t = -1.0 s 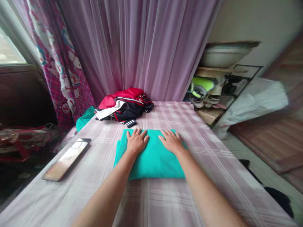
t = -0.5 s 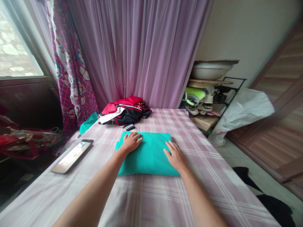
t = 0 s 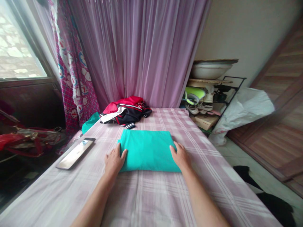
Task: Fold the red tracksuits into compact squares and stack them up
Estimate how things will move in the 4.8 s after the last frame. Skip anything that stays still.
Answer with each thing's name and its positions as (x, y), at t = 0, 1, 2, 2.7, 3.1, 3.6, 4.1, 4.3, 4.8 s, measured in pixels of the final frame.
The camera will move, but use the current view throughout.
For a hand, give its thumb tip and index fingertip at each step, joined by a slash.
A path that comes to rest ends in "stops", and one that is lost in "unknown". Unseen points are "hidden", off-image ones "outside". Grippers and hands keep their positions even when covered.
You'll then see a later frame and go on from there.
left hand: (125, 150)/(120, 144) (120, 150)/(120, 144) (119, 152)/(120, 149) (134, 138)/(131, 132) stops
right hand: (171, 146)/(173, 142) (169, 151)/(171, 145) (170, 153)/(170, 146) (157, 135)/(158, 132) (157, 135)/(158, 133) (157, 136)/(158, 134) (157, 136)/(158, 134) (156, 135)/(159, 132) (147, 140)/(150, 135)

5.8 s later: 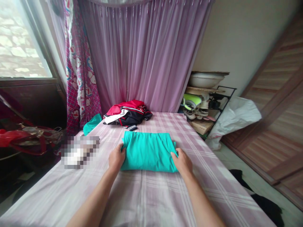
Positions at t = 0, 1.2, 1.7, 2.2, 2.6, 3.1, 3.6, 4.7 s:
folded teal garment: (149, 151) (167, 114) stops
red, white and navy track jacket: (126, 112) (126, 112) (126, 112) (126, 112) (127, 112) (137, 119) (143, 124) (156, 130)
left hand: (124, 147)/(123, 144) (145, 131)/(146, 128) (139, 134)/(141, 132) (111, 122)/(104, 120) (111, 118)/(110, 118) (141, 145)/(144, 145) (148, 158)/(152, 157) (130, 144)/(131, 141)
right hand: (173, 152)/(174, 151) (174, 131)/(176, 129) (160, 140)/(158, 138) (161, 139)/(158, 139) (161, 139)/(158, 139) (161, 137)/(159, 138) (154, 145)/(154, 147) (157, 115)/(158, 117)

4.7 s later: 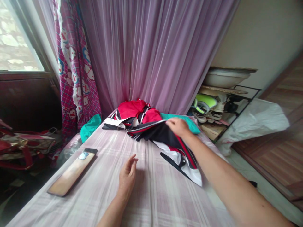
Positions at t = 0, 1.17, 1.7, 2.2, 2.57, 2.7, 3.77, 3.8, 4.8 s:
red, white and navy track jacket: (165, 139) (181, 160) (180, 159) (173, 155) (152, 130) (145, 127) (149, 134) (149, 135) (141, 138)
left hand: (135, 161)/(135, 156) (137, 157)/(136, 151) (148, 140)/(152, 132) (141, 126)/(137, 131) (124, 91)/(118, 97) (126, 98)/(122, 97) (131, 138)/(131, 137) (132, 140)/(132, 138) (126, 151)/(125, 150)
right hand: (169, 124)/(169, 125) (200, 202)/(195, 199) (202, 159)/(204, 152) (211, 146)/(210, 150) unknown

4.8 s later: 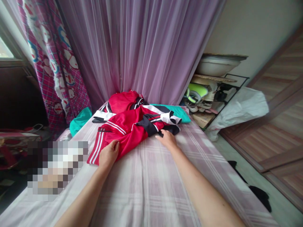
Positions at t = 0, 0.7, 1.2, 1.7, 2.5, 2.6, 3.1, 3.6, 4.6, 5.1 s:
red, white and navy track jacket: (133, 129) (133, 131) (140, 137) (139, 136) (144, 141) (144, 142) (143, 141) (142, 145) (138, 141) (138, 142)
left hand: (118, 143)/(117, 142) (120, 144)/(121, 142) (131, 155)/(131, 150) (135, 166)/(135, 160) (112, 165)/(122, 162) (113, 168)/(123, 163) (124, 141)/(125, 132) (126, 136)/(125, 133) (108, 116)/(105, 111) unknown
right hand: (156, 135)/(159, 130) (183, 99)/(182, 103) (181, 130)/(183, 130) (170, 142)/(175, 141) (196, 165)/(196, 160) (192, 154)/(193, 149) (181, 128)/(184, 126) unknown

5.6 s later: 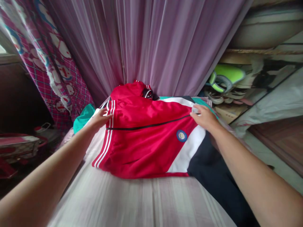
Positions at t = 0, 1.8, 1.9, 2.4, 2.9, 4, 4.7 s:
red, white and navy track jacket: (151, 134) (156, 153) (155, 150) (160, 148) (158, 144) (156, 151) (156, 150)
right hand: (191, 113)/(192, 108) (231, 200)/(231, 204) (207, 179)/(206, 183) (117, 116)/(121, 109) (120, 105)/(119, 104) (221, 211)/(209, 204) (171, 176)/(166, 175)

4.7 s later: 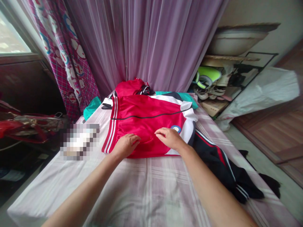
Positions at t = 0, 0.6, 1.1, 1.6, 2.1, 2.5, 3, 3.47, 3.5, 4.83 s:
left hand: (139, 141)/(140, 142) (147, 140)/(145, 142) (145, 138)/(144, 140) (146, 140)/(146, 140) (148, 143)/(151, 139) (149, 143)/(151, 140) (148, 144)/(150, 140) (150, 144)/(151, 140) (150, 144)/(151, 140) (122, 137)/(123, 134)
right hand: (158, 134)/(154, 135) (154, 136)/(153, 137) (152, 138)/(153, 139) (153, 139)/(152, 139) (155, 140)/(152, 139) (157, 139)/(152, 140) (157, 138)/(152, 139) (157, 138)/(153, 139) (157, 138)/(153, 139) (194, 132)/(195, 129)

